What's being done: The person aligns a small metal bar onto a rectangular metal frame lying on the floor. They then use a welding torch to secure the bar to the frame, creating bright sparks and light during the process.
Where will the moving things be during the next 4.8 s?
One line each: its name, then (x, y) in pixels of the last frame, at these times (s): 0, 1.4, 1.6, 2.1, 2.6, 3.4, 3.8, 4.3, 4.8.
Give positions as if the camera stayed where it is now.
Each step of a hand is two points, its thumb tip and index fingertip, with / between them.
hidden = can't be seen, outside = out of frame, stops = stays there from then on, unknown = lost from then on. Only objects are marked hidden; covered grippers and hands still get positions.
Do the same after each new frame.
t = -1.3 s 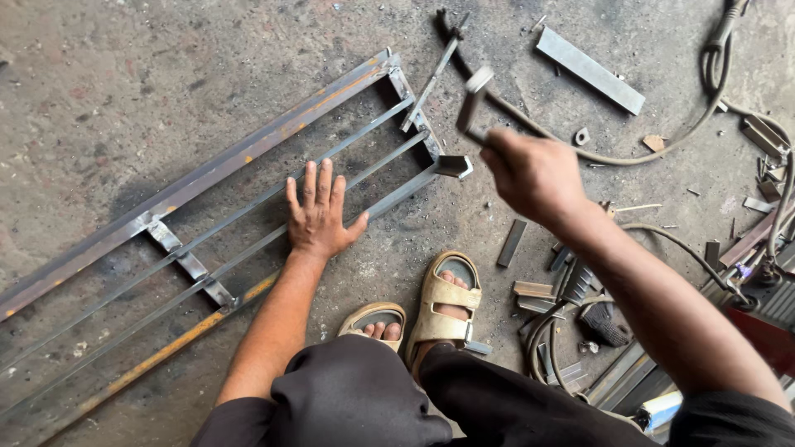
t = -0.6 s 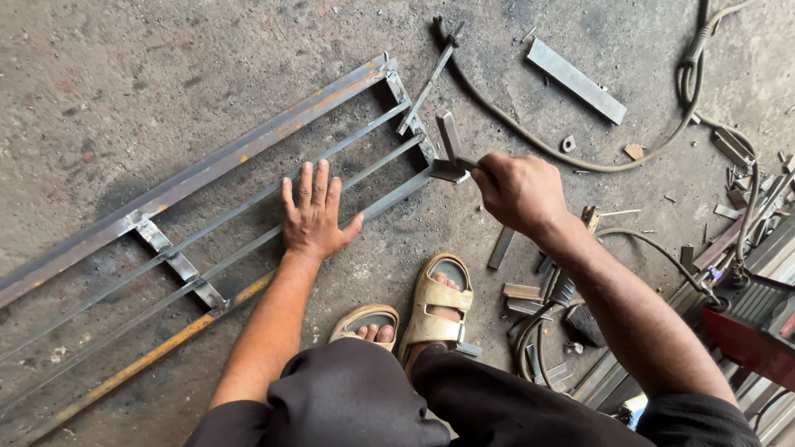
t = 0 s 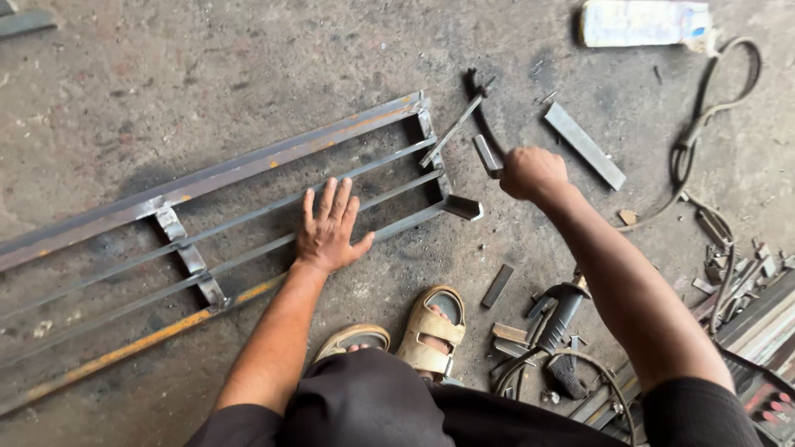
L-shaped metal try square: (489, 163) (448, 162) (449, 169) (454, 169) (459, 162) (493, 136) (483, 134) (484, 112) (457, 171)
right hand: (502, 171)/(514, 175) (466, 169)/(479, 176) (453, 182)/(479, 187) (455, 171)/(461, 172) (462, 156)/(476, 164) (490, 154)/(495, 154) (502, 129)/(503, 124) (480, 115)/(492, 121) (450, 159)/(460, 162)

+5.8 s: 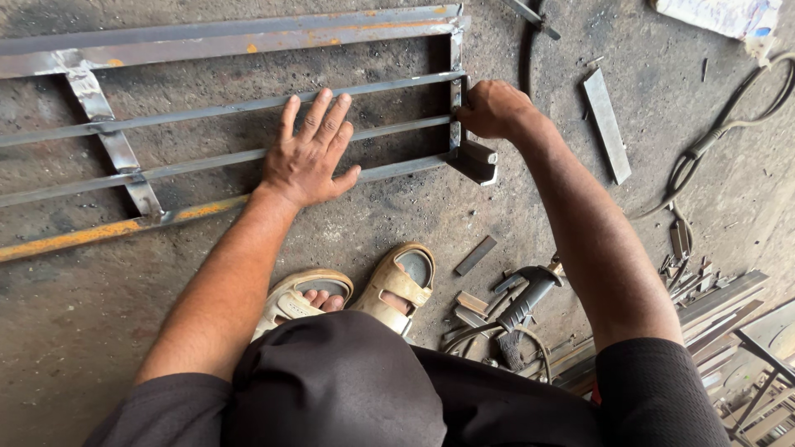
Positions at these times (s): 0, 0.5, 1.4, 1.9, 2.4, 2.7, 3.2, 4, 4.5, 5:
L-shaped metal try square: (465, 132) (466, 126) (499, 243) (510, 217) (473, 105) (460, 100) (462, 119) (478, 112) (488, 108) (462, 122)
right hand: (460, 110)/(476, 126) (466, 109)/(475, 121) (506, 225)/(519, 242) (515, 209)/(517, 211) (475, 82)/(487, 93) (455, 74)/(465, 92) (457, 95)/(471, 115) (489, 82)/(491, 106) (505, 77)/(508, 101) (459, 101)/(475, 120)

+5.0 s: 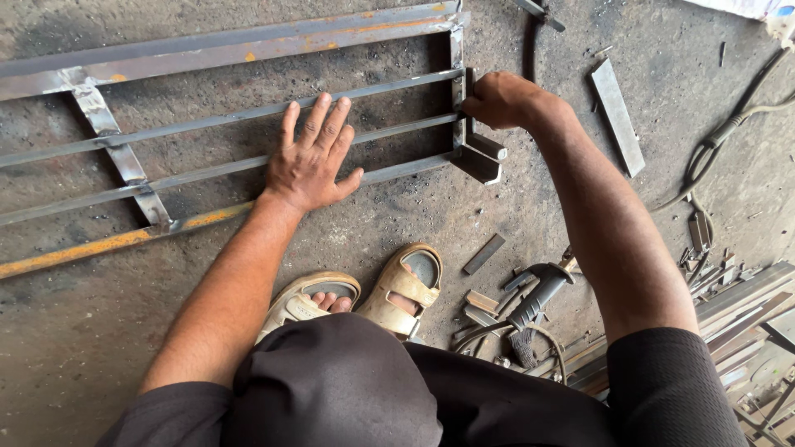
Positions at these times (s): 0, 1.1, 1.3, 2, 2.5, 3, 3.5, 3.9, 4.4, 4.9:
L-shaped metal try square: (470, 123) (469, 126) (468, 126) (468, 127) (468, 126) (470, 123) (502, 209) (524, 191) (468, 106) (471, 102)
right hand: (466, 102)/(482, 120) (465, 104)/(475, 116) (463, 104)/(474, 116) (463, 104)/(470, 116) (463, 103)/(468, 112) (469, 96)/(479, 111) (508, 195)/(512, 203) (534, 180)/(539, 190) (473, 83)/(483, 99) (477, 75)/(485, 95)

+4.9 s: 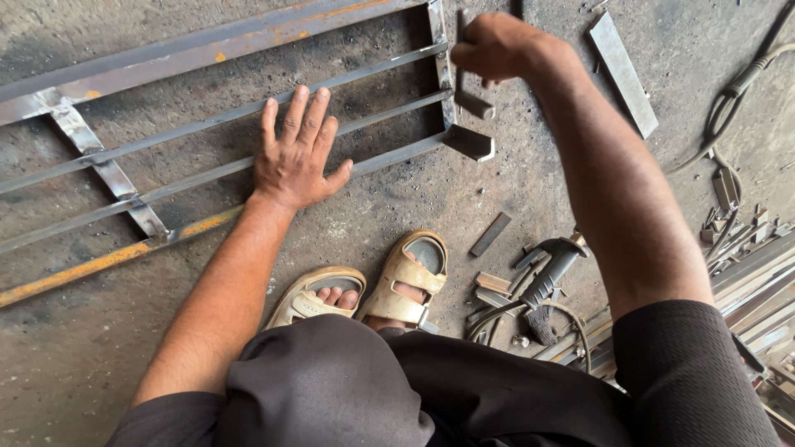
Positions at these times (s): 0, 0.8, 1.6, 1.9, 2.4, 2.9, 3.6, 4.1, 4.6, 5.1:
L-shaped metal try square: (460, 82) (453, 103) (455, 104) (455, 104) (456, 104) (454, 104) (455, 106) (456, 105) (459, 106) (453, 99)
right hand: (463, 53)/(473, 73) (446, 75)/(454, 86) (450, 77)/(462, 94) (449, 79)/(463, 92) (451, 79)/(463, 92) (451, 81)/(463, 93) (452, 81)/(462, 93) (452, 80)/(460, 95) (454, 77)/(467, 91) (449, 75)/(456, 85)

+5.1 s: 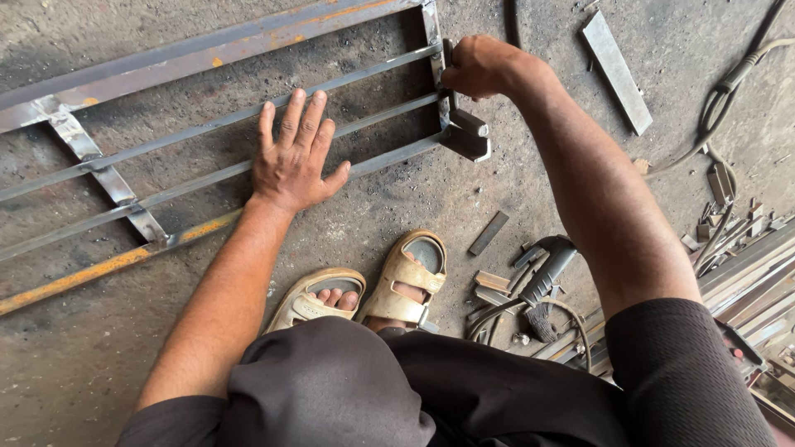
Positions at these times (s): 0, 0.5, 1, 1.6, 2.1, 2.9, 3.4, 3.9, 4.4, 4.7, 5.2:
right hand: (448, 75)/(455, 84) (444, 73)/(452, 83) (446, 78)/(457, 89) (448, 82)/(459, 94) (448, 83)/(458, 93) (447, 81)/(458, 90) (460, 79)/(471, 98) (455, 74)/(461, 86) (447, 75)/(455, 86) stops

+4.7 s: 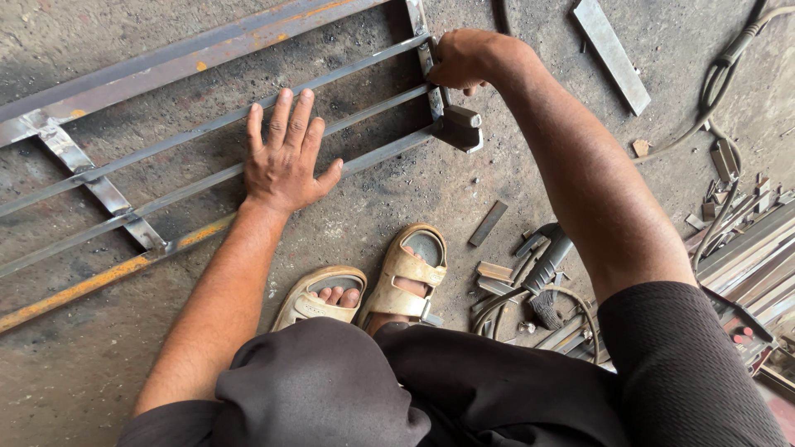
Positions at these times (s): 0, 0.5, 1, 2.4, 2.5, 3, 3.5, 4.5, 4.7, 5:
L-shaped metal try square: (443, 94) (444, 95) (443, 94) (457, 96) (460, 89) (453, 76) (438, 88) (442, 95) (443, 96) (493, 117)
right hand: (440, 71)/(451, 79) (439, 73)/(447, 77) (438, 71)/(448, 79) (457, 64)/(470, 80) (461, 59)/(470, 78) (462, 44)/(473, 63) (427, 61)/(433, 70) (438, 71)/(447, 82) (437, 70)/(451, 80) (498, 85)/(522, 108)

